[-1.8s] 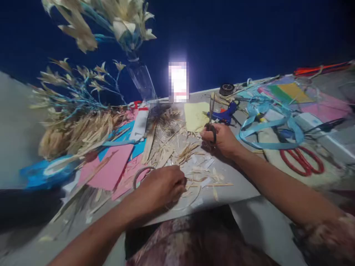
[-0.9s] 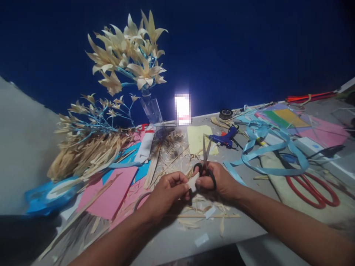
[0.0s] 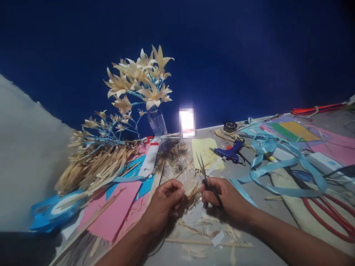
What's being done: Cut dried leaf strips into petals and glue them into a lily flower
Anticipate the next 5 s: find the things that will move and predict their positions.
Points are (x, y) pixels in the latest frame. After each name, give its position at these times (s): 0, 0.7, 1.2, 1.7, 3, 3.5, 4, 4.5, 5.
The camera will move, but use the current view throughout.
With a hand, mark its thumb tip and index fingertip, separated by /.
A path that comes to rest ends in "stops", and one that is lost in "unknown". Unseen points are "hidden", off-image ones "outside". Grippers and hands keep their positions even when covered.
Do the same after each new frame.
black-handled scissors: (206, 183) (201, 203) (198, 208) (203, 195) (209, 190) (212, 187) (210, 190) (213, 182) (211, 189)
small dried leaf petal piece: (187, 194) (182, 188) (180, 198) (169, 177) (199, 208) (198, 210) (196, 210) (196, 203) (193, 200)
left hand: (185, 189)/(181, 193) (182, 187)/(177, 191) (182, 187)/(178, 194) (172, 176)/(169, 177) (202, 208)/(195, 212) (195, 209)/(186, 211) (201, 210)/(196, 213) (195, 202)/(191, 209) (197, 204)/(195, 204)
right hand: (199, 198)/(202, 197) (199, 222)/(211, 217) (197, 225)/(209, 220) (204, 204)/(213, 206) (197, 213)/(201, 200) (201, 205)/(205, 196) (199, 212)/(203, 199) (202, 200)/(205, 195) (195, 205)/(201, 196)

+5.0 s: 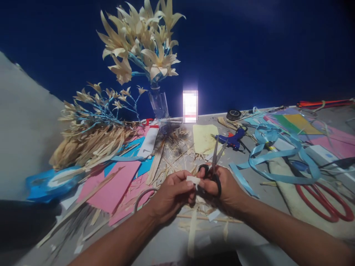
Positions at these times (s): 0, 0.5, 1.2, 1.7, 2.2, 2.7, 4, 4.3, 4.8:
black-handled scissors: (212, 171) (208, 169) (205, 171) (211, 168) (201, 189) (201, 191) (210, 167) (202, 173) (194, 184)
small dried leaf petal piece: (194, 180) (192, 175) (190, 175) (195, 184) (179, 173) (176, 169) (196, 183) (189, 174) (184, 172)
left hand: (197, 184)/(195, 184) (196, 180)/(190, 182) (188, 180)/(184, 178) (193, 181)/(188, 184) (179, 173)/(174, 174) (177, 174)/(173, 173) (200, 186)/(192, 188) (188, 173)/(181, 173) (186, 171)/(180, 174)
right hand: (196, 185)/(201, 177) (195, 184)/(199, 178) (195, 186)/(200, 183) (197, 182)/(201, 176) (198, 203)/(206, 209) (198, 208)/(210, 209) (197, 183)/(200, 176) (197, 177)/(196, 189) (185, 197)/(193, 202)

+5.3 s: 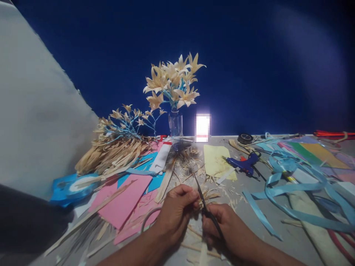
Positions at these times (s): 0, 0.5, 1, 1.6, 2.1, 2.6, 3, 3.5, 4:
black-handled scissors: (205, 210) (206, 210) (207, 210) (214, 202) (225, 196) (226, 197) (214, 204) (207, 215) (207, 216)
small dried leaf petal piece: (198, 194) (198, 194) (198, 192) (197, 187) (209, 200) (211, 202) (200, 193) (190, 185) (190, 185)
left hand: (200, 192)/(193, 197) (201, 193)/(194, 197) (200, 194)/(194, 198) (200, 195)/(195, 196) (211, 204)/(208, 203) (210, 202)/(208, 207) (202, 197)/(195, 195) (194, 187)/(188, 192) (193, 187)/(187, 192)
right hand: (199, 226)/(206, 230) (200, 226)/(210, 232) (201, 225)/(212, 232) (204, 217)/(210, 219) (209, 207)/(213, 198) (209, 210)/(215, 201) (205, 217)/(210, 217) (200, 232)/(216, 235) (204, 233)/(213, 240)

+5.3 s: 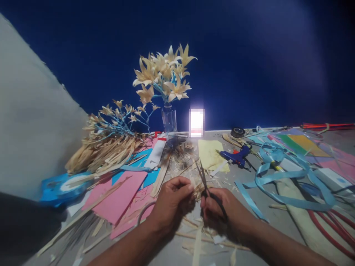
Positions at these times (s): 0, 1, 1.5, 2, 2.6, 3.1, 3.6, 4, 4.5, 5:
black-handled scissors: (206, 191) (205, 198) (216, 188) (222, 185) (211, 172) (210, 180) (199, 189) (197, 200) (198, 201) (210, 183)
small dried leaf petal piece: (194, 185) (192, 186) (203, 203) (202, 200) (194, 188) (194, 187) (186, 183) (182, 183) (182, 184) (194, 193)
left hand: (195, 186)/(190, 188) (193, 184)/(186, 186) (206, 202)/(198, 205) (201, 196)/(196, 201) (193, 189)/(187, 191) (196, 192)/(191, 193) (189, 183)/(184, 187) (185, 185)/(181, 190) (185, 185)/(180, 190) (197, 193)/(192, 197)
right hand: (204, 198)/(205, 209) (196, 213)/(204, 216) (203, 204)/(207, 195) (203, 196)/(210, 190) (202, 191)/(204, 181) (196, 193)/(200, 186) (192, 204)/(199, 204) (193, 216)/(203, 218) (193, 215)/(204, 219) (195, 200)/(201, 192)

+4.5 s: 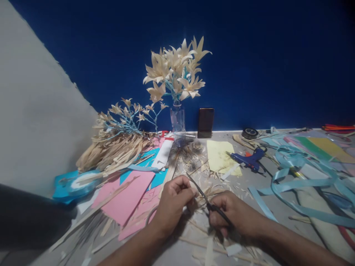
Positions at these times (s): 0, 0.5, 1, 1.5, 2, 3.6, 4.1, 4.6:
black-handled scissors: (210, 207) (223, 189) (226, 188) (227, 185) (234, 168) (219, 198) (224, 194) (225, 194)
small dried leaf petal piece: (194, 188) (206, 198) (212, 205) (208, 194) hidden hidden hidden hidden
long dried leaf strip: (209, 251) (209, 251) (209, 251) (209, 251) hidden (216, 200) (216, 196) (211, 199)
left hand: (197, 190)/(192, 194) (210, 199)/(204, 203) (213, 202)/(205, 205) (206, 191)/(199, 198) unknown
right hand: (205, 222)/(217, 228) (208, 207)/(213, 198) (213, 207)/(214, 200) (212, 197)/(215, 193) (222, 177)/(224, 177) (222, 200)/(225, 204) (226, 196)/(227, 199) (226, 195)/(231, 200)

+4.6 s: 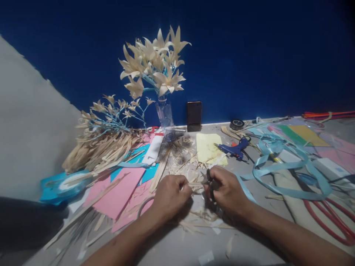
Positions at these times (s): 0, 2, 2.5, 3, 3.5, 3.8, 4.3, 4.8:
black-handled scissors: (209, 183) (203, 179) (197, 185) (206, 178) (203, 182) (210, 173) (210, 174) (199, 183)
long dried leaf strip: (195, 188) (195, 187) (192, 187) (197, 183) (197, 187) (165, 214) (181, 185) (184, 175)
right hand: (210, 183)/(213, 188) (211, 182)/(204, 180) (205, 188)/(201, 186) (210, 182)/(208, 181) (208, 185)/(206, 184) (212, 180)/(211, 179) (218, 175)/(214, 177) (201, 187)/(202, 188)

